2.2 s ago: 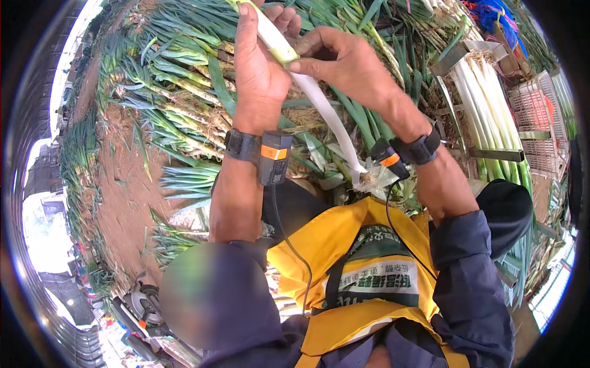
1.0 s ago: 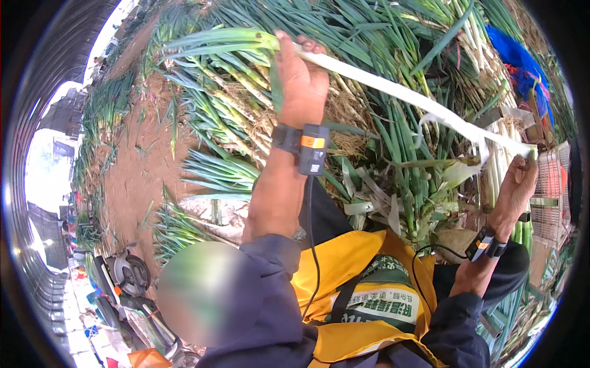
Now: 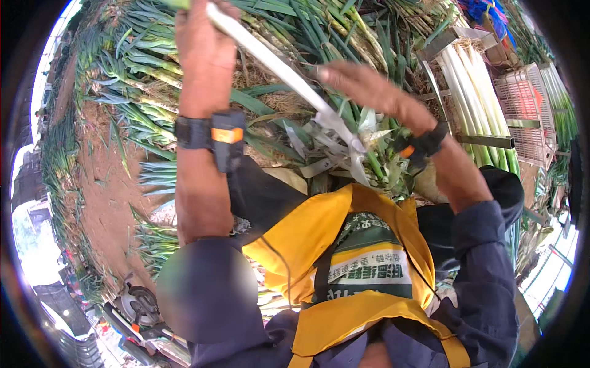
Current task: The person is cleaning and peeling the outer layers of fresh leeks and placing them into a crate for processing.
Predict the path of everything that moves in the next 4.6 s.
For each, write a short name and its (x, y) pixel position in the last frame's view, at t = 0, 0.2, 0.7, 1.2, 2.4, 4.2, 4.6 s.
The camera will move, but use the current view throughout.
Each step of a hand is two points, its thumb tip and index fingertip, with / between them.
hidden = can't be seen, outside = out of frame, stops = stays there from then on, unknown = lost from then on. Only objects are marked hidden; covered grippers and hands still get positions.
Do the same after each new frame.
slender leek: (251, 44) (232, 51) (216, 67) (205, 59) (212, 58) (266, 12) hidden
left hand: outside (161, 24)/(173, 24) (154, 57)/(167, 52) (125, 63)/(143, 51) (117, 52)/(134, 43) (202, 3)/outside (367, 19)/(374, 26)
right hand: (322, 76)/(331, 75) (341, 140)/(336, 120) (327, 131)/(325, 120) (443, 126)/(432, 115) (378, 152)/(378, 121) (341, 59)/(323, 54) (532, 54)/(532, 44)

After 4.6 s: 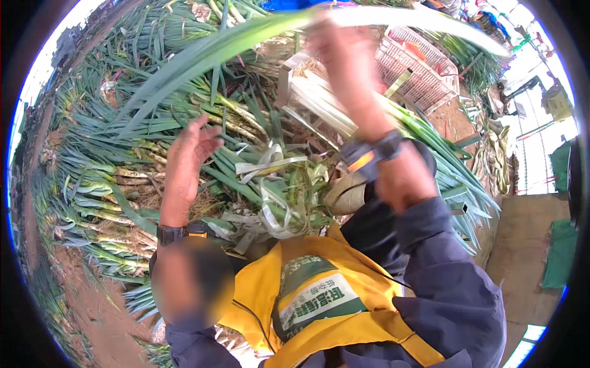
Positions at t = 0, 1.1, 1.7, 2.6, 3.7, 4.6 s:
thick leek: hidden hidden hidden (143, 181) (135, 203) (131, 188)
left hand: (189, 127)/(207, 120) (257, 146)/(262, 146) (247, 167)/(253, 156) (175, 176)/(187, 158) (145, 172)/(152, 162) (111, 186)/(116, 182)
right hand: (311, 35)/(307, 26) (411, 126)/(416, 126) (253, 79)/(254, 76) (166, 185)/(160, 179) (143, 206)/(150, 198) (206, 164)/(210, 171)

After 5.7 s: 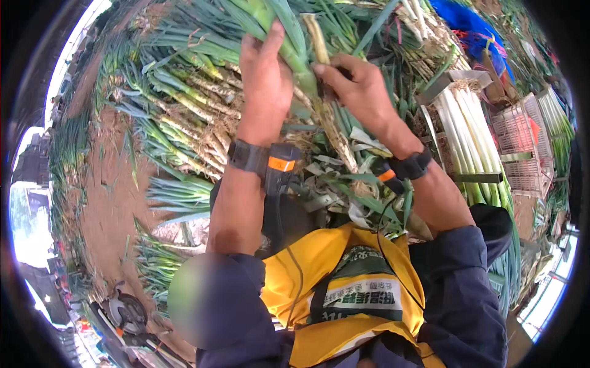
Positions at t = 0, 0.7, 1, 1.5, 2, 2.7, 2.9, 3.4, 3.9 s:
thick leek: (304, 78) (297, 78) (294, 82) (277, 86) (267, 81) (250, 73) (257, 73) (273, 72) (282, 75)
left hand: (282, 29)/(276, 23) (275, 37)/(280, 32) (268, 36)/(272, 31) (226, 38)/(227, 29) (226, 37)/(224, 31) (178, 50)/(196, 34) (189, 48)/(212, 32) (220, 39)/(239, 29) (235, 35)/(243, 28)
right hand: (321, 75)/(324, 78) (304, 80)/(305, 66) (293, 73)/(304, 64) (348, 111)/(346, 109) (294, 116)/(285, 94) (372, 186)/(372, 180) (324, 110)/(323, 98) (288, 84)/(290, 78) (296, 85)/(299, 68)

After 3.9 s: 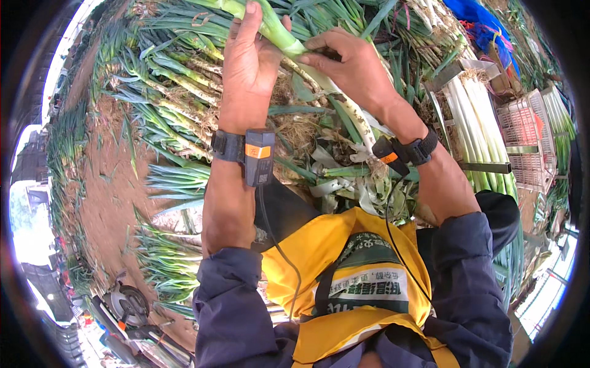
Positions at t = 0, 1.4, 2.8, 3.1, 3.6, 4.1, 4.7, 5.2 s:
thick leek: (295, 51) (231, 73) (257, 55) (249, 55) (272, 52) (248, 62) (231, 75) (242, 74)
left hand: (245, 8)/(253, 2) (151, 43)/(165, 39) (198, 13)/(193, 10) (204, 17)/(212, 16) (233, 8)/(228, 12) (185, 25)/(172, 36) (163, 54)/(160, 57) (186, 64)/(170, 51)
right hand: (309, 61)/(313, 45) (353, 143)/(355, 125) (312, 100)/(314, 86) (303, 110)/(310, 109) (321, 124)/(325, 114) (378, 196)/(376, 186) (333, 137)/(333, 152) (375, 147)/(388, 116)

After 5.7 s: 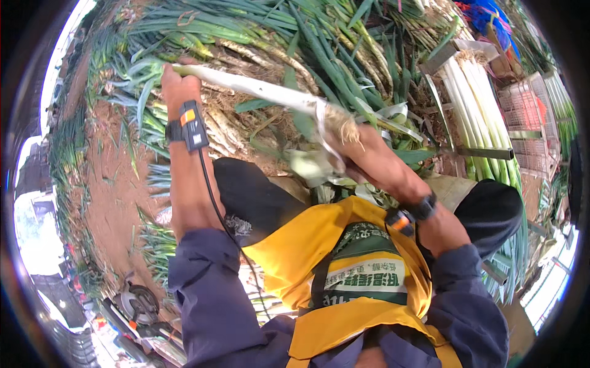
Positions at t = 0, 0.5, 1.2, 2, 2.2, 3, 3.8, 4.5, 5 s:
thick leek: (226, 80) (215, 82) (216, 48) (222, 54) (221, 52) (216, 60) (225, 56) (224, 56) (216, 58)
left hand: (195, 56)/(191, 59) (152, 72)/(159, 71) (158, 26)/(153, 32) (151, 26)/(176, 9) (141, 28)/outside (143, 40)/(163, 32) (153, 35)/(177, 32) (154, 35)/(178, 31) (146, 43)/(159, 42)
right hand: (342, 133)/(336, 141) (460, 177)/(462, 151) (311, 103)/(313, 94) (328, 94)/(332, 86) (352, 97)/(357, 98) (329, 133)/(332, 119) (340, 123)/(341, 108) (336, 125)/(337, 113) (357, 158)/(359, 147)

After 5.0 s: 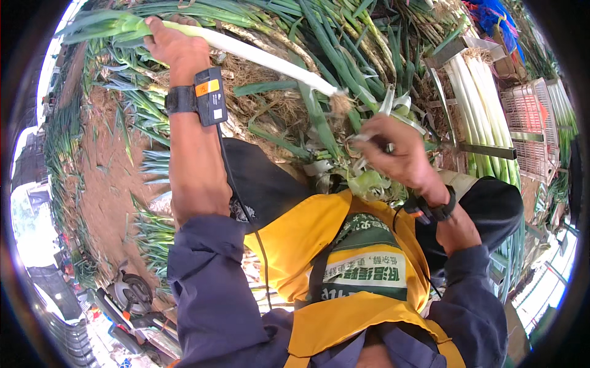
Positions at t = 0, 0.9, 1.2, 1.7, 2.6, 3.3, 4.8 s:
thick leek: (217, 40) (230, 30) (240, 24) (260, 28) hidden (509, 174) hidden
left hand: (145, 24)/(158, 23) (159, 30)/(168, 28) (154, 27)/(166, 22) (200, 21)/(191, 17) (403, 53)/(401, 50) (360, 54)/(359, 56) (408, 77)/(409, 79)
right hand: (361, 146)/(364, 135) (359, 83)/(354, 86) (393, 90)/(393, 87) (406, 96)/(403, 91) unknown

